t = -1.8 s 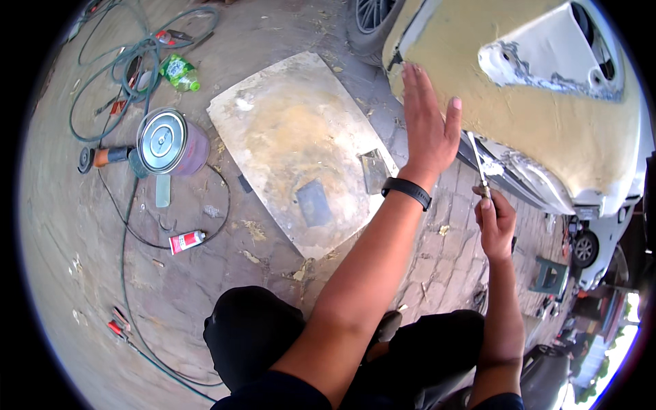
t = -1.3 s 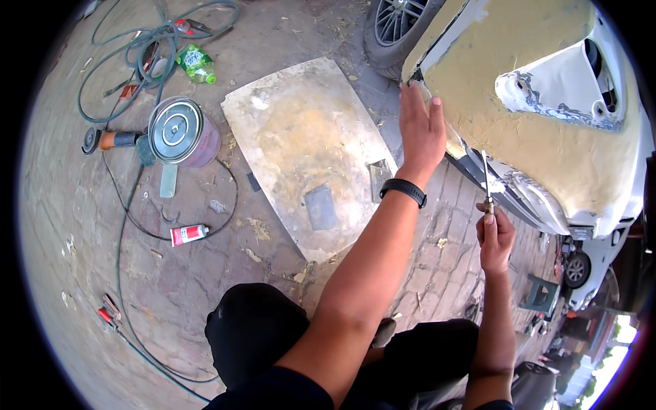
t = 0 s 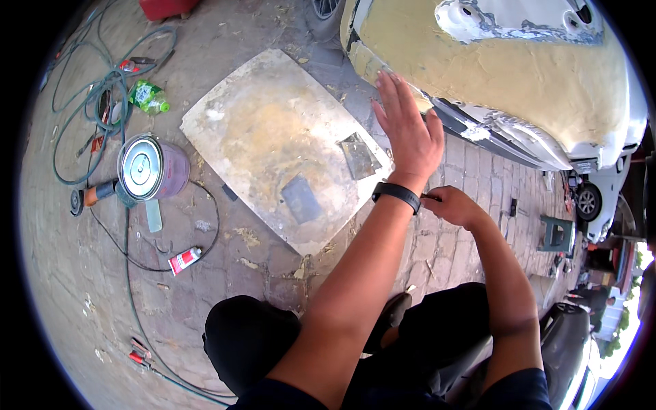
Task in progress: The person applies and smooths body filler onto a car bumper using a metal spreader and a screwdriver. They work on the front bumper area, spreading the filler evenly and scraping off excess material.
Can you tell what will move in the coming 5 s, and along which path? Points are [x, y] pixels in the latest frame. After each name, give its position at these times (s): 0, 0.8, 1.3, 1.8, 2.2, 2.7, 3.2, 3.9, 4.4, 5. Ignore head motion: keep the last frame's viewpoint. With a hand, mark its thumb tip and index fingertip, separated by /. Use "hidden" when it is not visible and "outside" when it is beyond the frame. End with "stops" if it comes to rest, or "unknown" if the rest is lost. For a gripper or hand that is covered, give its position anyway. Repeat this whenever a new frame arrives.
screwdriver with dark handle: [423, 196] [398, 197] [401, 200] [374, 185] [414, 183] [416, 232] stops
wide rectangular metal spreader: [360, 156] [360, 156] [360, 156] [360, 156] [360, 156] [356, 152] [363, 161] [473, 30] [476, 49] [477, 52]
left hand: [432, 113]/[397, 76] [478, 157]/[479, 143] [390, 54]/[355, 44] [482, 86]/[445, 38] [344, 64]/[362, 68] [244, 115]/[248, 106] [294, 109]/[300, 103] [301, 91]/[308, 84] [317, 93]/[324, 87] [335, 89]/[340, 83]
right hand: [422, 202]/[430, 208] [410, 211]/[411, 202] [410, 212]/[418, 215] [421, 206]/[418, 202] [428, 201]/[431, 204] [357, 172]/[375, 167] [363, 177]/[381, 170] [486, 38]/[505, 44] [480, 55]/[499, 58] [477, 53]/[496, 58]

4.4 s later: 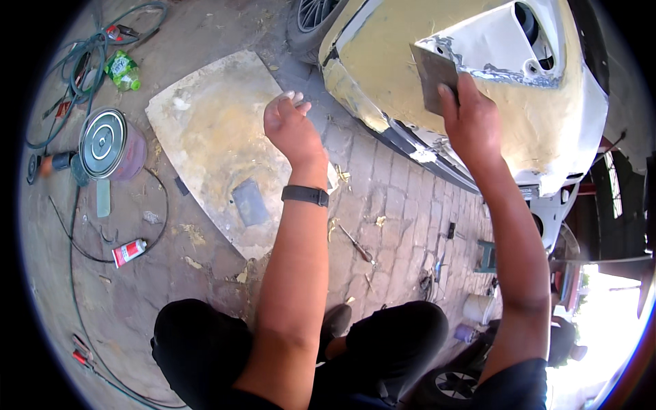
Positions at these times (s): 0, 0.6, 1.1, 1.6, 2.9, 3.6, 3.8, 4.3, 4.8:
wide rectangular metal spreader: [436, 79] [437, 84] [405, 66] [428, 49] [385, 82] [323, 121] [345, 131] [398, 179] [551, 132]
left hand: [284, 99]/[290, 94] [301, 98]/[306, 93] [306, 92]/[310, 86] [292, 86]/[300, 79] [264, 90]/[278, 82] [241, 92]/[260, 95] [254, 90]/[268, 91] [310, 100]/[303, 92] [314, 120]/[307, 107]
right hand: [438, 84]/[454, 89] [436, 82]/[452, 88] [422, 70]/[436, 72] [436, 60]/[451, 62] [394, 87]/[409, 94] [347, 111]/[353, 112] [349, 139]/[350, 140] [392, 186]/[391, 179] [557, 119]/[542, 134]

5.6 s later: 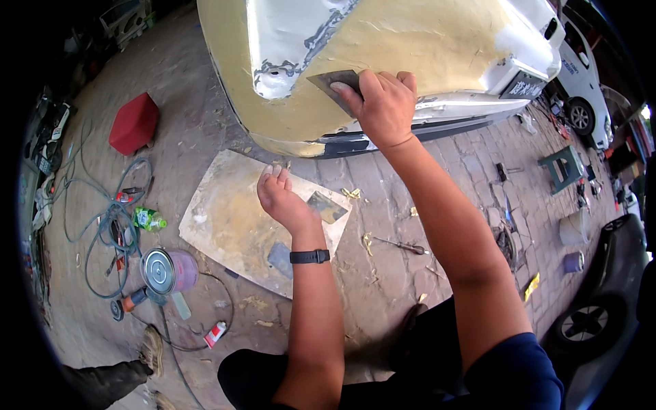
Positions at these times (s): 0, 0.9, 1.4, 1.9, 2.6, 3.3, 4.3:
wide rectangular metal spreader: [338, 89] [461, 87] [439, 84] [436, 65] [434, 77] [438, 80] [428, 83]
left hand: [269, 177]/[267, 169] [301, 154]/[296, 141] outside outside stops
right hand: [341, 79]/[371, 87] [473, 91]/[459, 89] [451, 88]/[435, 99] [445, 73]/[431, 81] [444, 81]/[431, 89] [450, 80]/[438, 89] [442, 89]/[427, 95]

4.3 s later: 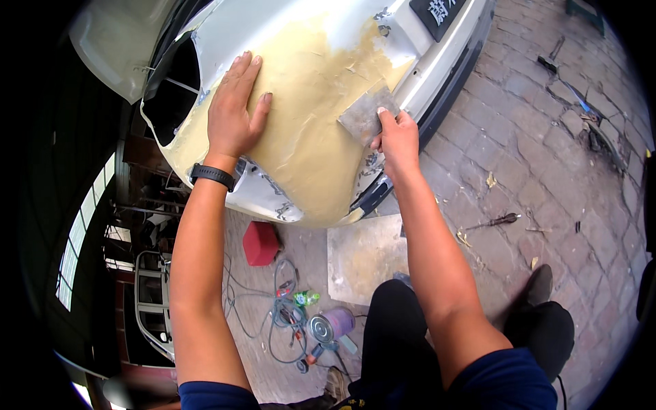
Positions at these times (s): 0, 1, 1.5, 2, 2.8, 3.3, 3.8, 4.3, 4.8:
wide rectangular metal spreader: [369, 115] [365, 81] [356, 92] [357, 98] [362, 77] [362, 68] [369, 57] [395, 38] [425, 143]
right hand: [381, 108]/[380, 121] [378, 71]/[373, 74] [372, 79]/[370, 83] [375, 76]/[368, 83] [366, 72]/[365, 83] [367, 64]/[366, 73] [379, 56]/[373, 65] [410, 32]/[393, 31] [429, 140]/[425, 137]

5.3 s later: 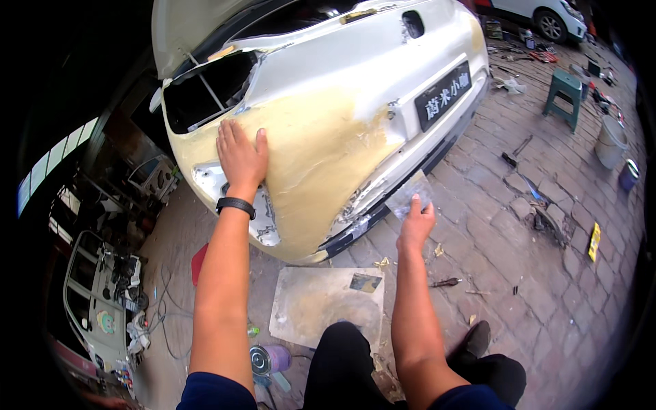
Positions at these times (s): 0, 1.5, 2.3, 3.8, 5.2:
wide rectangular metal spreader: [410, 196] [417, 165] [448, 166] [523, 290] [127, 263]
left hand: [260, 133]/[232, 120] [306, 132]/[292, 100] [386, 95]/[386, 66] [478, 226]/[448, 222] [63, 229]/[90, 220]
right hand: [417, 196]/[413, 196] [418, 175]/[416, 174] [450, 174]/[445, 171] [527, 309]/[530, 314] [112, 246]/[143, 286]

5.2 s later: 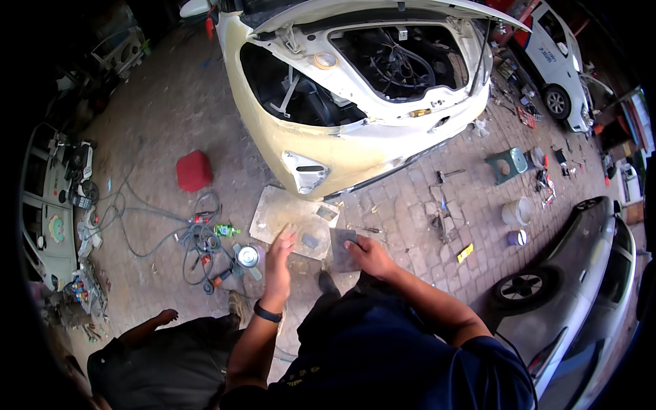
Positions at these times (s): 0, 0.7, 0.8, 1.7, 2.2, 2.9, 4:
wide rectangular metal spreader: [345, 250] [354, 227] [349, 234] [357, 223] [357, 229] [339, 223] [352, 170]
left hand: [287, 243]/[293, 228] [318, 233]/[343, 225] [318, 227]/[350, 214] [338, 226]/[332, 222] [344, 233]/[347, 236] [338, 239]/[340, 244] [300, 276]/[311, 281]
right hand: [344, 248]/[348, 254] [357, 220]/[347, 223] [354, 225]/[346, 230] [363, 214]/[360, 221] [369, 187]/[371, 196] [340, 217]/[339, 226] [355, 166]/[352, 167]

